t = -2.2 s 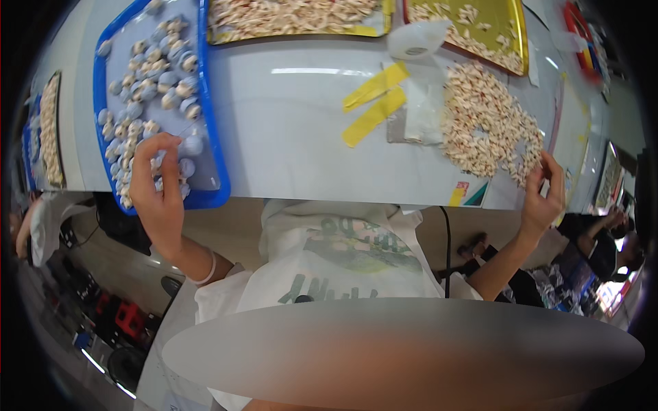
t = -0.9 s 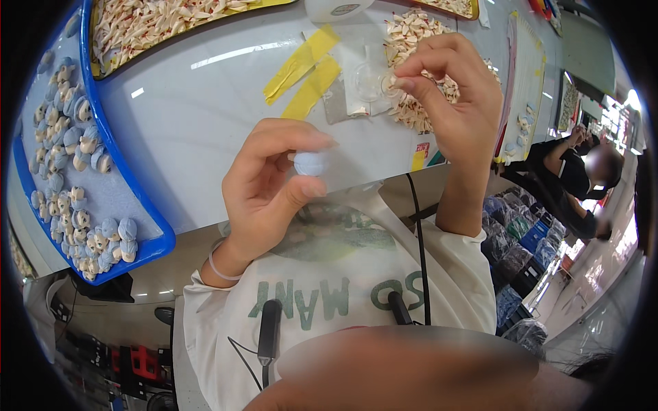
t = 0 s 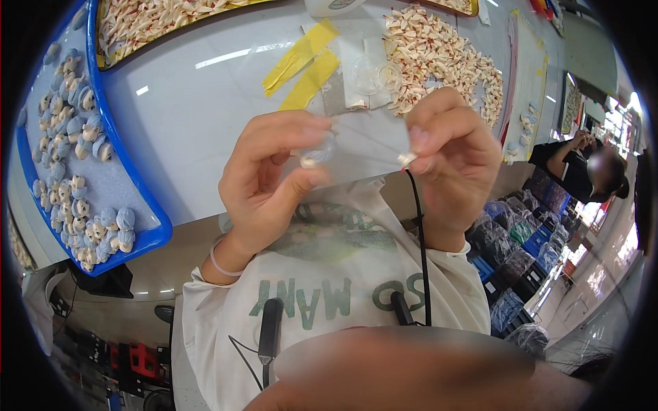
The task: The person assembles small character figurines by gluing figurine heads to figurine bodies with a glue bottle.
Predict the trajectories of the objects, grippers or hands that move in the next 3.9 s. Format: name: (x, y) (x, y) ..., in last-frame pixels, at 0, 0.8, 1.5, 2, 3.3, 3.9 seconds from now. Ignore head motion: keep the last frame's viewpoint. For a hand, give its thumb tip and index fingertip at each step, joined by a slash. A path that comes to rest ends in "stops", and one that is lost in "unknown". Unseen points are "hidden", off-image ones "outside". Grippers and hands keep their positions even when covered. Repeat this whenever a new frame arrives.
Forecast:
blue-haired figurine head: (317, 152) (333, 176) (302, 145) (305, 146) (308, 150) (314, 157)
small cream pointed figurine part: (406, 159) (342, 172) (289, 151) (292, 150) hidden hidden
small cream pointed figurine part: hidden hidden hidden (427, 88) (437, 88) (388, 75)
left hand: (327, 180)/(307, 132) (341, 186)/(331, 160) (328, 166)/(304, 130) (328, 167)/(305, 130) (322, 172)/(306, 128) (326, 192)/(318, 136)
right hand: (402, 164)/(417, 145) (343, 171)/(362, 169) (443, 99)/(446, 93) (440, 96)/(442, 92) (445, 96)/(447, 79) (415, 73)/(412, 65)

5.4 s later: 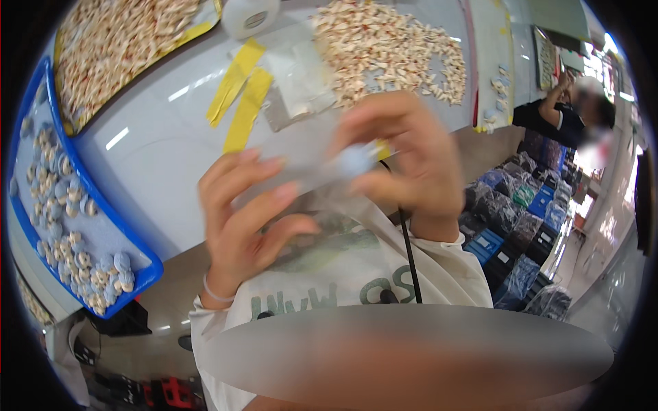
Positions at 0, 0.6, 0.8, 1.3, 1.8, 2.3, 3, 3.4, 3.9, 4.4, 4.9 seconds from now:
blue-haired figurine head: hidden hidden hidden hidden (273, 171) (273, 178) (276, 173) (285, 187) (267, 176) (276, 172) (276, 177)
small cream pointed figurine part: hidden hidden hidden (463, 57) (360, 61) (330, 76) (309, 182) (292, 186) (265, 185) stops
left hand: (309, 224)/(284, 197) (99, 237)/(78, 205) (93, 226)/(73, 212) (77, 253)/(59, 242) (286, 198)/(265, 156) (298, 204)/(281, 167) (290, 199)/(276, 151) (296, 191)/(281, 162) (294, 185)/(270, 149) (299, 186)/(277, 154) (297, 195)/(276, 157)
right hand: (373, 170)/(372, 119) (464, 80)/(466, 66) (452, 76)/(454, 69) (477, 74)/(470, 60) (385, 62)/(377, 54) (349, 74)/(336, 61) (315, 187)/(318, 168) (305, 179)/(305, 171) (389, 91)/(392, 74) (366, 58)/(365, 48) (417, 61)/(413, 48)

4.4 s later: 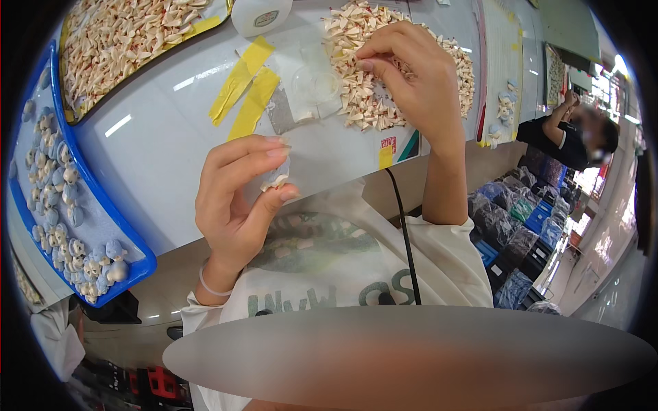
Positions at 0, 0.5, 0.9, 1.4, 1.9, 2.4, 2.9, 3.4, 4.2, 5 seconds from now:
blue-haired figurine head: (273, 175) (273, 179) (273, 180) (275, 181) (269, 176) (268, 178) (270, 179) (267, 190) (277, 205) (503, 109)
small cream pointed figurine part: hidden (415, 71) (420, 60) (456, 67) (483, 104) (473, 75) (356, 82) (328, 82) (290, 196) hidden
left hand: (295, 189)/(275, 156) (293, 198)/(274, 159) (291, 200)/(277, 161) (291, 199)/(279, 163) (283, 199)/(261, 162) (277, 208)/(259, 158) (283, 213)/(263, 152) (275, 224)/(266, 170) (294, 226)/(272, 187) (81, 276)/(67, 265)
right hand: (372, 64)/(371, 54) (422, 71)/(419, 57) (426, 67)/(422, 52) (455, 78)/(466, 63) (485, 110)/(491, 93) (469, 82)/(482, 61) (370, 78)/(367, 68) (350, 88)/(348, 75) (295, 204)/(299, 183) (501, 111)/(502, 98)

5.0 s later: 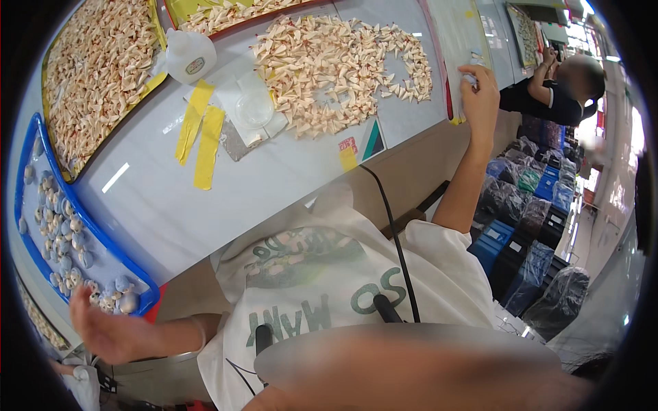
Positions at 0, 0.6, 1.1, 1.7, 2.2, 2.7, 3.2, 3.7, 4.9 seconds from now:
blue-haired figurine head: hidden hidden (150, 264) (240, 194) (235, 193) (251, 205) (249, 209) (228, 199) (234, 204)
small cream pointed figurine part: hidden hidden (419, 86) (260, 105) (282, 138) (259, 203) (251, 208) (227, 208) (222, 207)
small cream pointed figurine part: hidden hidden hidden hidden hidden hidden hidden (323, 86) (399, 85)
left hand: (96, 307)/(84, 300) (95, 269)/(80, 256) (162, 271)/(133, 254) (249, 219)/(240, 174) (255, 225)/(232, 176) (274, 218)/(238, 186) (267, 211)/(237, 190) (254, 202)/(227, 181) (254, 226)/(226, 186)
right hand: (467, 81)/(464, 68) (407, 69)/(411, 66) (424, 77)/(418, 69) (277, 99)/(270, 88) (280, 145)/(278, 124) (263, 208)/(261, 193) (263, 205)/(257, 190) (338, 82)/(335, 78) (398, 88)/(395, 70)

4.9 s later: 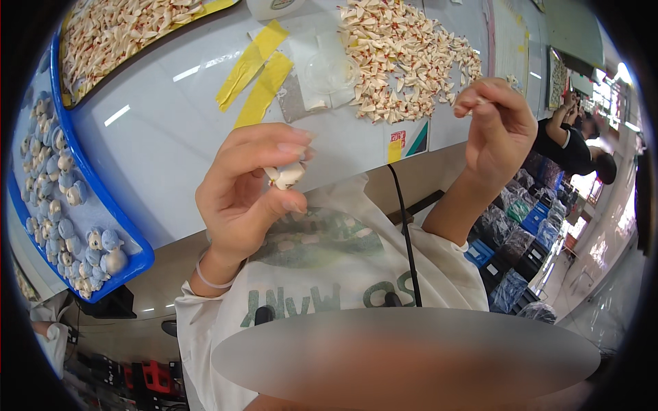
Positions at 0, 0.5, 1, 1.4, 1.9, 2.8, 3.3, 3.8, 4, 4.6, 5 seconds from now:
blue-haired figurine head: (288, 173) (290, 178) (288, 182) (292, 185) (300, 193) (312, 192) (320, 187) (321, 185) (378, 168) (514, 106) hidden
small cream pointed figurine part: (480, 102) (336, 73) (348, 114) (311, 186) (320, 186) (328, 189) (336, 184) (338, 185) hidden hidden hidden
left hand: (304, 203)/(285, 150) (303, 208)/(291, 157) (294, 220)/(293, 153) (302, 217)/(289, 162) (315, 224)/(296, 169) (319, 225)/(307, 164) (329, 216)/(316, 164) (332, 202)/(321, 175) (339, 207)/(332, 183) (64, 290)/(44, 286) (80, 223)/(67, 193)
right hand: (478, 104)/(481, 87) (367, 70)/(355, 56) (355, 119)/(360, 99) (320, 188)/(327, 175) (329, 192)/(351, 161) (336, 183)/(341, 188) (342, 174)/(350, 172) (340, 212)/(340, 142) (387, 178)/(391, 127) (509, 105)/(519, 92) (478, 85)/(482, 72)

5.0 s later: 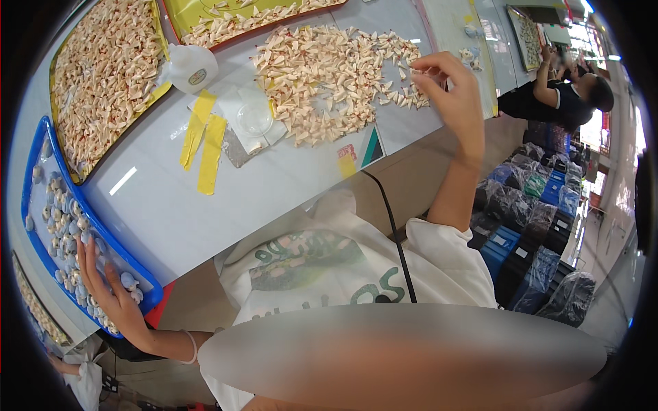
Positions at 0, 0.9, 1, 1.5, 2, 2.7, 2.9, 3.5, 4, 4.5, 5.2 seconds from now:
blue-haired figurine head: hidden (157, 289) (190, 259) (252, 210) (240, 206) (232, 212) (234, 209) (238, 208) (233, 215) (231, 215) (253, 224)
small cream pointed figurine part: (415, 71) (429, 91) (426, 96) (396, 127) (348, 109) (338, 106) (333, 109) (341, 92) (297, 100) (268, 111) (246, 227)
left hand: (101, 266)/(88, 244) (166, 286)/(134, 276) (201, 266)/(179, 246) (259, 230)/(250, 192) (250, 227)/(239, 189) (247, 236)/(232, 199) (251, 231)/(236, 196) (251, 229)/(239, 193) (245, 245)/(232, 200) (245, 243)/(232, 197) (258, 228)/(235, 209)
right hand: (426, 75)/(426, 60) (429, 90)/(429, 80) (428, 94)/(428, 82) (408, 136)/(399, 117) (352, 112)/(354, 100) (339, 105)/(344, 92) (341, 109)/(342, 97) (341, 98)/(349, 86) (303, 98)/(301, 89) (280, 107)/(275, 98) (254, 225)/(252, 213)

